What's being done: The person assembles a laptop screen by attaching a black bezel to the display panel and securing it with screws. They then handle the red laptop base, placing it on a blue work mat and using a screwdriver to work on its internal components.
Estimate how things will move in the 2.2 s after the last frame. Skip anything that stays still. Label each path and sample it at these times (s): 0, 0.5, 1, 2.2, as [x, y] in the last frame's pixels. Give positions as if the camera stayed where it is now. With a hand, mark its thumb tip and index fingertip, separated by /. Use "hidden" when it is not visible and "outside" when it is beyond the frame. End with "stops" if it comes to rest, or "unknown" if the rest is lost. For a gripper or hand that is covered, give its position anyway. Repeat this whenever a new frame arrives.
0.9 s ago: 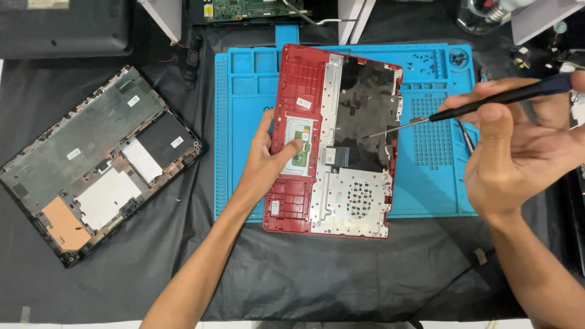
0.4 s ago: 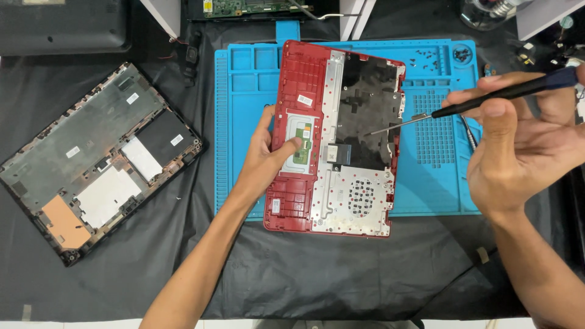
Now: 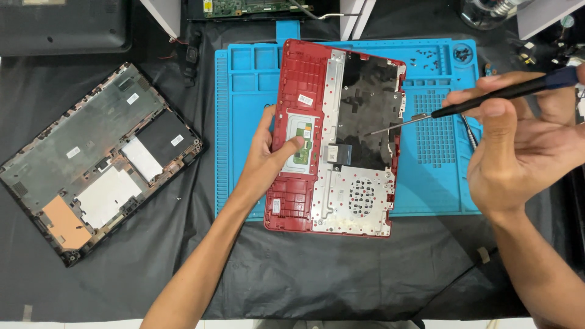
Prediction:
red laptop base with touchpad: [335, 139] [337, 142] [334, 144] [320, 167]
black and blue screwdriver: [484, 101] [503, 124] [461, 126] [445, 228]
left hand: [303, 139]/[295, 107] [299, 131]/[295, 107] [276, 122]/[283, 108] [277, 252]/[299, 244]
right hand: [496, 99]/[496, 94] [503, 80]/[540, 53] [442, 133]/[453, 115] [334, 118]/[333, 100]

